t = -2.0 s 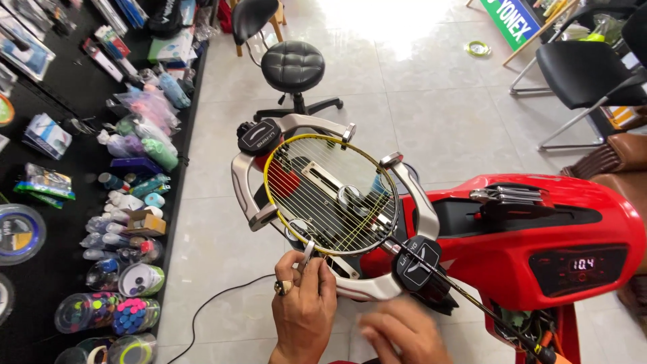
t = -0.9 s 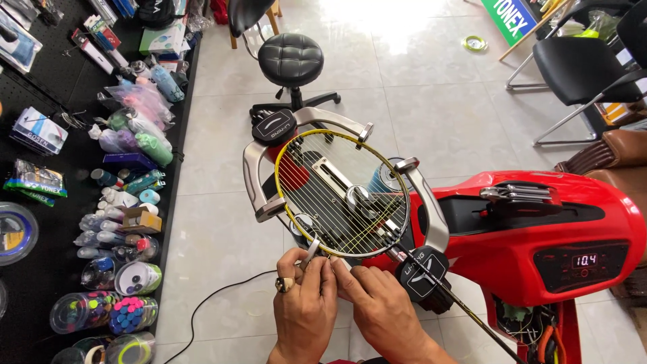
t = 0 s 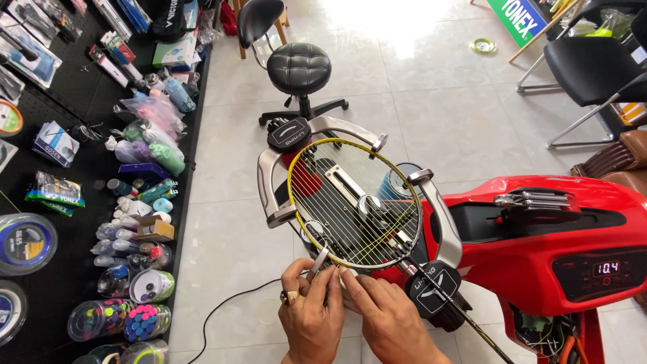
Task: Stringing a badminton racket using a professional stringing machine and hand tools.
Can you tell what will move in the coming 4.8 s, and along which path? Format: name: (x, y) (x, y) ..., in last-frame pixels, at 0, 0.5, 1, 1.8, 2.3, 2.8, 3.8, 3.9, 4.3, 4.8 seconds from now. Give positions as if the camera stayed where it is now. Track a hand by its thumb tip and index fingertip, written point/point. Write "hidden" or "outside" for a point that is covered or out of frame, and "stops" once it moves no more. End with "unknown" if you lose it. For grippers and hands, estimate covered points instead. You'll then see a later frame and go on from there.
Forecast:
right hand: (366, 304)/(347, 269) (365, 302)/(346, 268) (367, 304)/(347, 269) (366, 303)/(346, 269) (365, 301)/(345, 270) (364, 303)/(344, 269) (366, 305)/(345, 271) (366, 305)/(345, 271) (364, 305)/(344, 271) (355, 254)/(350, 231)

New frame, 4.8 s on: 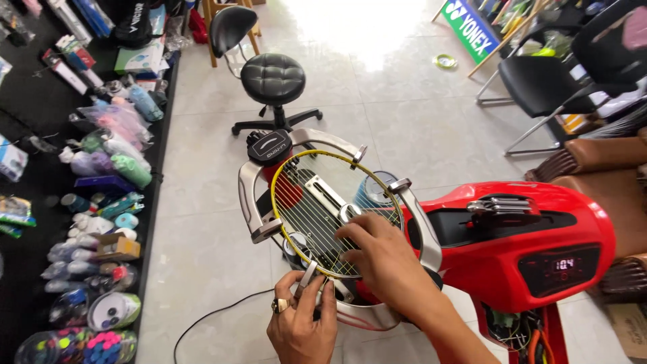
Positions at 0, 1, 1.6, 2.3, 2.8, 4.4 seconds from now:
thin yellow racket string: (337, 261) (350, 230) (370, 248) (376, 216) (335, 267) (323, 272)
left hand: (329, 288)/(321, 279) (316, 298)/(306, 274) (343, 215)/(350, 214) (363, 212)/(367, 205) (311, 268)/(317, 252) (319, 292)/(317, 282)
right hand: (347, 258)/(342, 236) (398, 142)/(399, 140) (411, 202)/(416, 199) (396, 202)/(405, 202) (341, 363)/(335, 361) (331, 299)/(322, 274)

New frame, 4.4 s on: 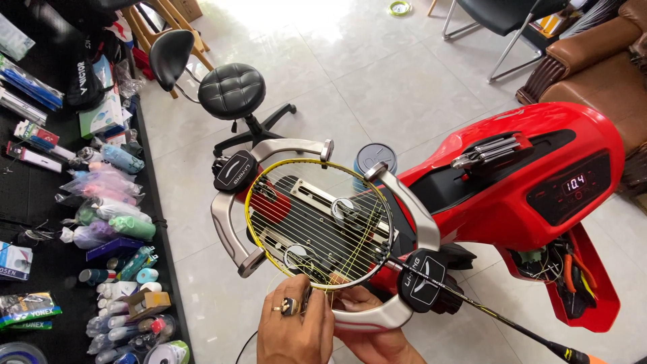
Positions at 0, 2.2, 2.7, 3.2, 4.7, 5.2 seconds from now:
thin yellow racket string: (326, 278) (340, 271) (343, 267) stops
left hand: (325, 303)/(319, 294) (347, 299)/(334, 270) (351, 300)/(335, 264) (350, 300)/(335, 264) (341, 297)/(338, 257) (343, 295)/(336, 256)
right hand: (345, 301)/(329, 278) (353, 288)/(332, 268) unknown

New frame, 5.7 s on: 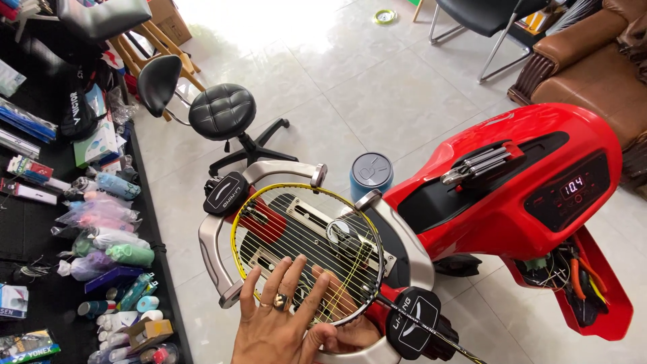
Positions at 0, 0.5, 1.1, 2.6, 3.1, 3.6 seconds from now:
thin yellow racket string: (337, 283) (339, 284) (341, 280) (348, 269) (351, 266) (354, 267)
left hand: (330, 325)/(322, 275) (329, 319)/(327, 273) (340, 306)/(331, 268) (329, 296)/(334, 258) (330, 289)/(338, 253) (334, 283)/(342, 254)
right hand: (331, 327)/(326, 273) (327, 328)/(323, 276) (326, 320)/(331, 270) (328, 330)/(329, 285) (324, 319)/(325, 294) (343, 306)/(325, 274)

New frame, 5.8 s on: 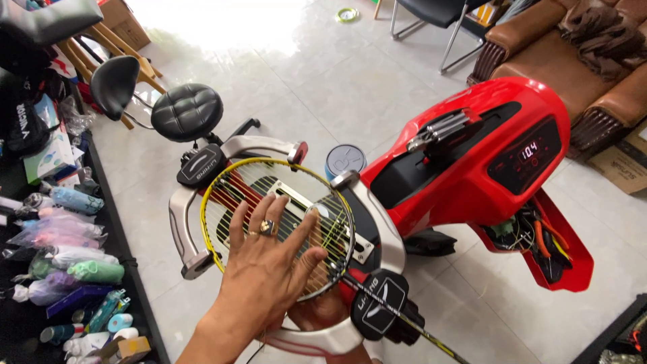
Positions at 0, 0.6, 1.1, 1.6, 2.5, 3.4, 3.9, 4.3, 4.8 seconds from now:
yellow and black badminton racket: (280, 229) (275, 234) (267, 238) (270, 242) (270, 242) (262, 246) stops
silver racket mounting turntable: (287, 242) (282, 248) (273, 251) (278, 252) (279, 252) (271, 256) stops
thin yellow racket string: (323, 229) (321, 234) (315, 244) (313, 234) (302, 235) (299, 203) (323, 207) (306, 209) (305, 237)
left hand: (322, 251)/(312, 211) (316, 255)/(304, 220) (321, 265)/(303, 225) (326, 279)/(304, 227) (264, 278)/(268, 248) (284, 236)/(281, 206) (302, 189)/(310, 193) (290, 194)/(297, 199) (290, 228)/(290, 225)
right hand: (309, 362)/(310, 334) (270, 349)/(276, 323) (365, 269)/(363, 254) (317, 229)/(318, 216) (328, 187)/(332, 179) (334, 176)/(339, 166) (360, 187)/(367, 184) (355, 209)/(330, 223) (347, 209)/(320, 215)

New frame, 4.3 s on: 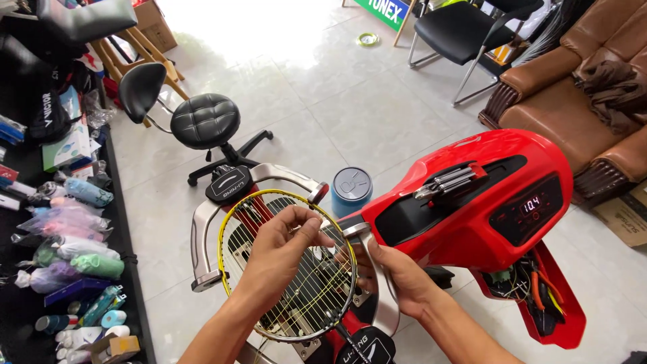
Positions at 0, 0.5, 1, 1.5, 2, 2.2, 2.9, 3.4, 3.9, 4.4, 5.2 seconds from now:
thin yellow racket string: (330, 236) (327, 261) (330, 266) (333, 266) (339, 267) (339, 267) (340, 271) (340, 271) (347, 268) (351, 275) (341, 263)
left hand: (317, 220)/(322, 224) (314, 251)/(314, 248) (308, 273)/(314, 260) (311, 275)/(317, 261) (315, 280)/(331, 252) (316, 276)/(330, 250) (323, 279)/(331, 247) (318, 282)/(332, 248) (340, 262)/(339, 257) (373, 238)/(369, 242) (337, 250)/(344, 249)
right hand: (372, 238)/(346, 248) (364, 237)/(337, 239) (363, 240)/(341, 241) (366, 242)/(342, 245) (366, 242)/(343, 247) (367, 240)/(344, 246) (365, 242)/(342, 245) (367, 244)/(340, 248) (379, 242)/(347, 246) (378, 245)/(356, 251) (359, 262)/(352, 256)

